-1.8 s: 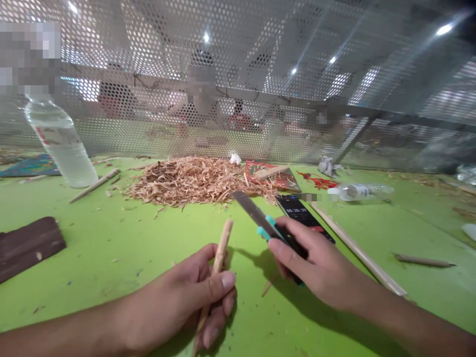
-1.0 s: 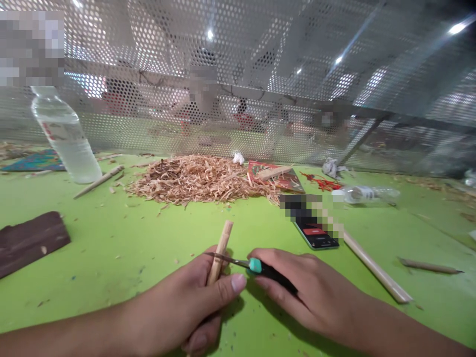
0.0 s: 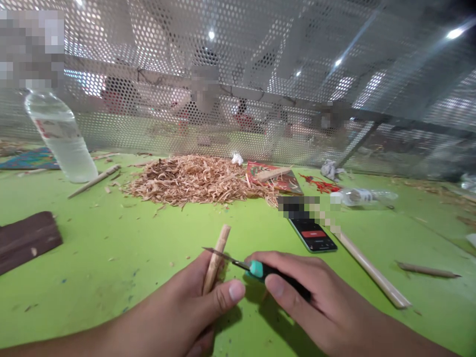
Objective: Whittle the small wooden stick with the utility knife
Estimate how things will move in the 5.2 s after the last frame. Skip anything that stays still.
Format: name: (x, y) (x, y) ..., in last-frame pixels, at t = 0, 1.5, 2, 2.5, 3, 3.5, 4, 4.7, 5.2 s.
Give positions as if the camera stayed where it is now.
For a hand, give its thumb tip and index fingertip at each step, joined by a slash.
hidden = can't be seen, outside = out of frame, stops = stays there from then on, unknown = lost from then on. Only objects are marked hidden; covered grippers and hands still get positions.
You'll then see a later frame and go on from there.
small carved wooden stick: (212, 273) (210, 278) (210, 275) (212, 278) stops
black and teal utility knife: (266, 273) (256, 289) (258, 289) (262, 288) (260, 292) (269, 306) (266, 286) (263, 293) (261, 291)
left hand: (253, 279)/(235, 287) (248, 276)/(228, 302) (257, 288)/(233, 289) (250, 274)/(232, 300) (249, 279)/(234, 307) (256, 282)/(244, 259) (257, 298)/(232, 285) (256, 298)/(239, 282) (261, 291)/(245, 285)
right hand: (258, 283)/(242, 268) (249, 302)/(232, 267) (247, 303)/(245, 313) (248, 299)/(239, 319) (247, 299)/(275, 337) (257, 277)/(261, 316) (254, 299)/(251, 311) (251, 303)/(243, 317) (248, 303)/(237, 298)

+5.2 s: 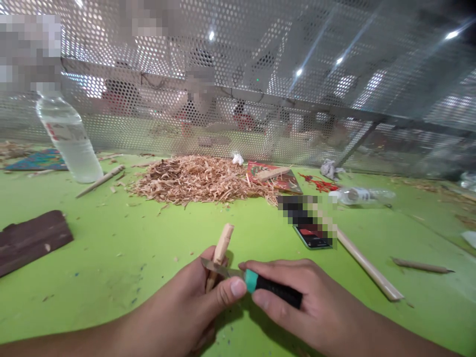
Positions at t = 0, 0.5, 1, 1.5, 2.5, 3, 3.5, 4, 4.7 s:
black and teal utility knife: (260, 284) (258, 281) (263, 279) (274, 274) (266, 278) (264, 294) (271, 285) (264, 292) (262, 293)
left hand: (260, 281)/(245, 278) (245, 270)/(231, 288) (259, 285)/(237, 279) (253, 285)/(226, 295) (249, 282)/(233, 286) (246, 284)/(228, 297) (252, 289)/(232, 293) (260, 302)/(232, 287) (255, 287)/(235, 282)
right hand: (248, 293)/(238, 291) (246, 294)/(243, 279) (249, 285)/(256, 296) (265, 252)/(266, 283) (254, 283)/(266, 306) (251, 290)/(278, 331) (257, 284)/(277, 317) (251, 307)/(264, 320) (247, 304)/(253, 309)

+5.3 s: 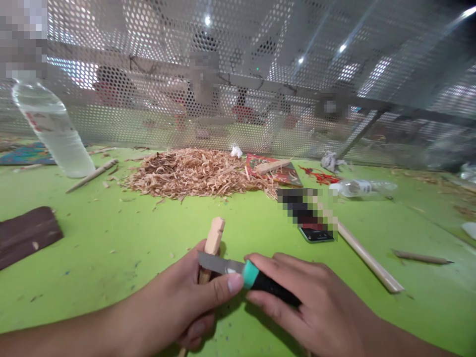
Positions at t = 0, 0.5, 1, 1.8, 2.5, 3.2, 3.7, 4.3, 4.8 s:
black and teal utility knife: (259, 280) (261, 280) (261, 295) (263, 285) (263, 285) (260, 279) (259, 299) (263, 284) (262, 293)
left hand: (253, 273)/(226, 279) (257, 293)/(232, 279) (247, 274)/(229, 291) (259, 302)/(225, 279) (262, 298)/(236, 285) (248, 269)/(228, 289) (254, 287)/(230, 292) (253, 288)/(229, 279) (255, 294)/(230, 284)
right hand: (251, 296)/(245, 277) (246, 288)/(253, 307) (250, 290)/(278, 323) (248, 302)/(258, 314) (245, 305)/(254, 314) (243, 293)/(273, 312) (251, 282)/(274, 324) (247, 293)/(259, 315) (247, 300)/(278, 329)

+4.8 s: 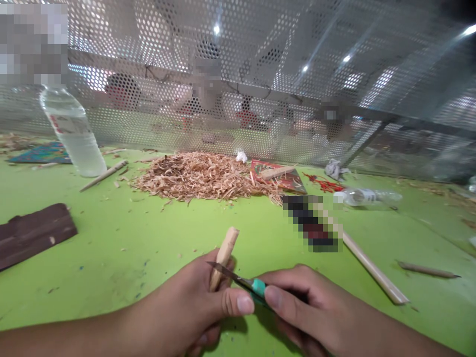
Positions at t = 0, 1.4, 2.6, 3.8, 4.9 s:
small carved wooden stick: (217, 273) (215, 273) (216, 284) (206, 284) (213, 297)
black and teal utility knife: (267, 296) (262, 292) (275, 264) (276, 268) (259, 258)
left hand: (263, 294)/(235, 285) (260, 284)/(233, 304) (263, 299)/(246, 308) (218, 233)/(257, 292) (231, 273)/(227, 317)
right hand: (253, 301)/(282, 332) (251, 306)/(238, 283) (271, 249)/(274, 289) (272, 246)/(274, 286) (251, 266)/(259, 283)

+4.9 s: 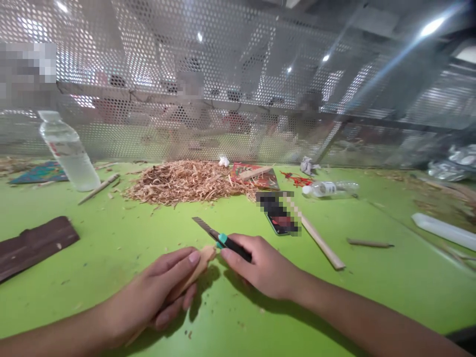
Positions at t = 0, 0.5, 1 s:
small carved wooden stick: (190, 275) (177, 291) (161, 312)
black and teal utility knife: (228, 244) (229, 247) (235, 265)
right hand: (220, 250)/(229, 263) (221, 261)/(224, 265) (225, 275)/(210, 253)

